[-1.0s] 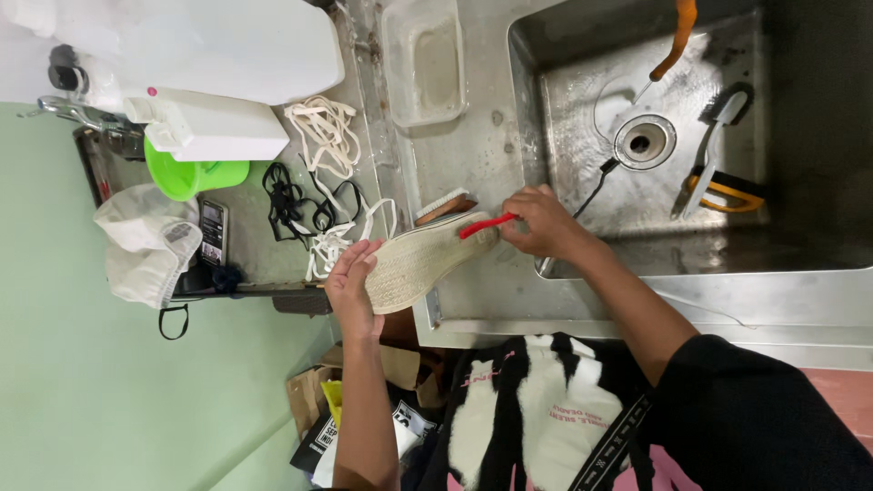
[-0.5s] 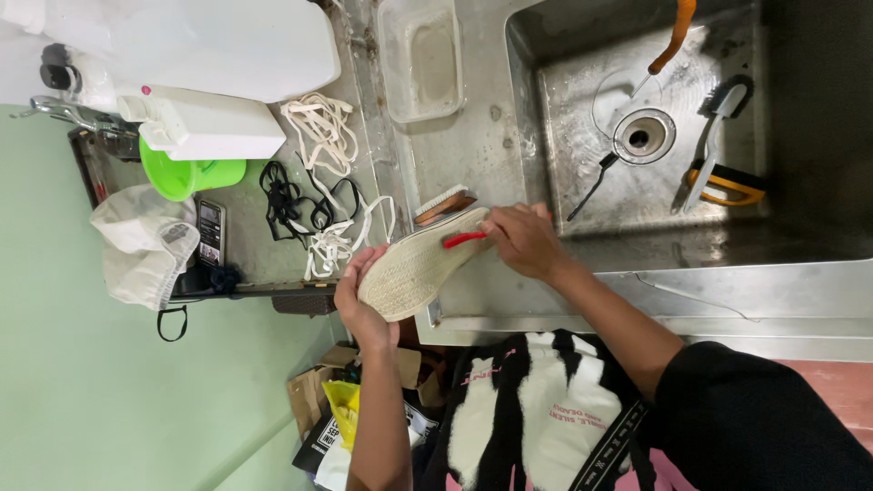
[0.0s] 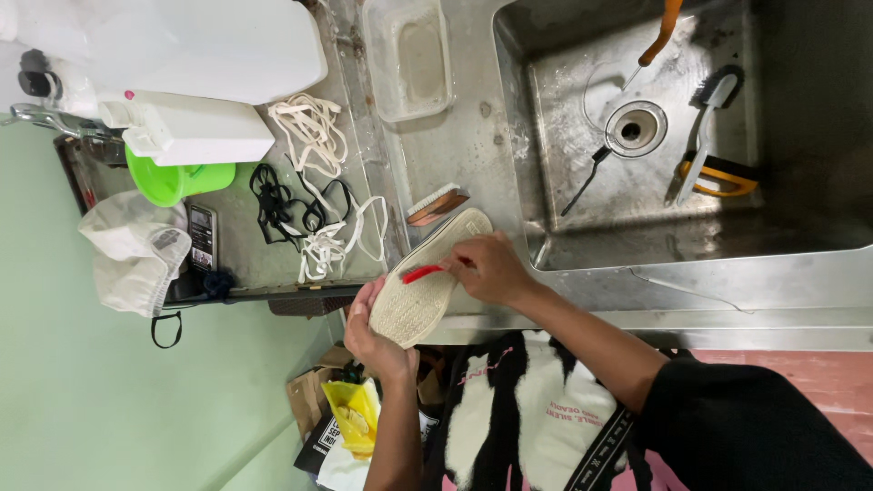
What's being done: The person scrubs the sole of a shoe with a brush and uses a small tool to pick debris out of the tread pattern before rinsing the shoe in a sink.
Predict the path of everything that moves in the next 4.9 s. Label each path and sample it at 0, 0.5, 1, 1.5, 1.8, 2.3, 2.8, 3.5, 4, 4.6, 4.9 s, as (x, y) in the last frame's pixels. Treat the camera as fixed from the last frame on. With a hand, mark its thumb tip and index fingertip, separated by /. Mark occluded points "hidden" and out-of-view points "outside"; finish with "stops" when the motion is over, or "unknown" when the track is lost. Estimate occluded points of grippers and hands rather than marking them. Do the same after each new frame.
small red brush: (430, 270) (447, 247) (460, 242) (434, 256) (435, 261) (458, 240) (466, 230) (452, 246) (470, 237) (465, 282) (477, 262)
left hand: (359, 308)/(370, 288) (365, 311)/(374, 295) (360, 315)/(373, 294) (355, 313)/(370, 290) (357, 314)/(372, 292) (354, 319)/(373, 290) (352, 314)/(370, 289) (380, 295)/(372, 289) (376, 291)/(369, 282) (370, 294)/(361, 287) (367, 293)/(358, 286)
right hand: (451, 252)/(464, 261) (453, 246)/(470, 262) (467, 241)/(481, 260) (452, 250)/(470, 269) (453, 250)/(477, 265) (464, 241)/(492, 258) (481, 228)/(505, 252) (469, 235)/(494, 262) (480, 243)/(503, 269) (482, 270)/(507, 301) (485, 264)/(506, 292)

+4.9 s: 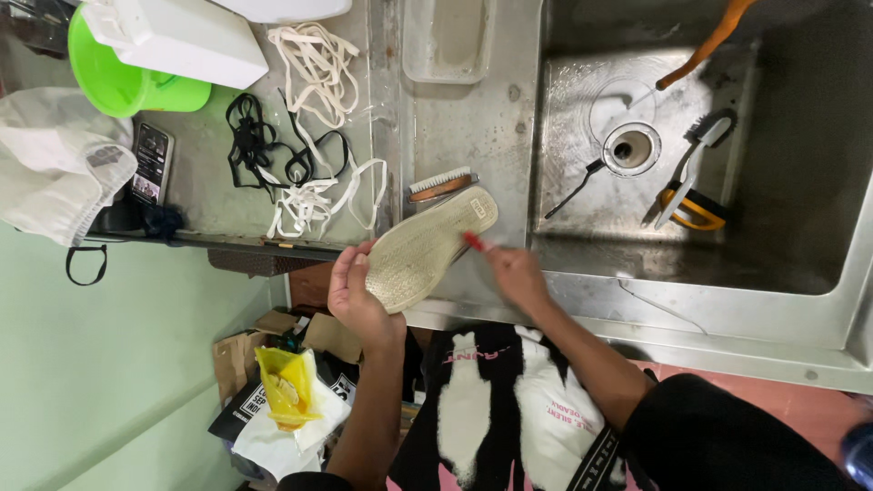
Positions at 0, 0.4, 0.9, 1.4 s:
small red brush: (476, 243) (448, 276) (450, 264) (477, 235)
right hand: (484, 246)/(501, 278) (462, 267)/(490, 296) (463, 263)/(491, 295) (480, 249)/(498, 284)

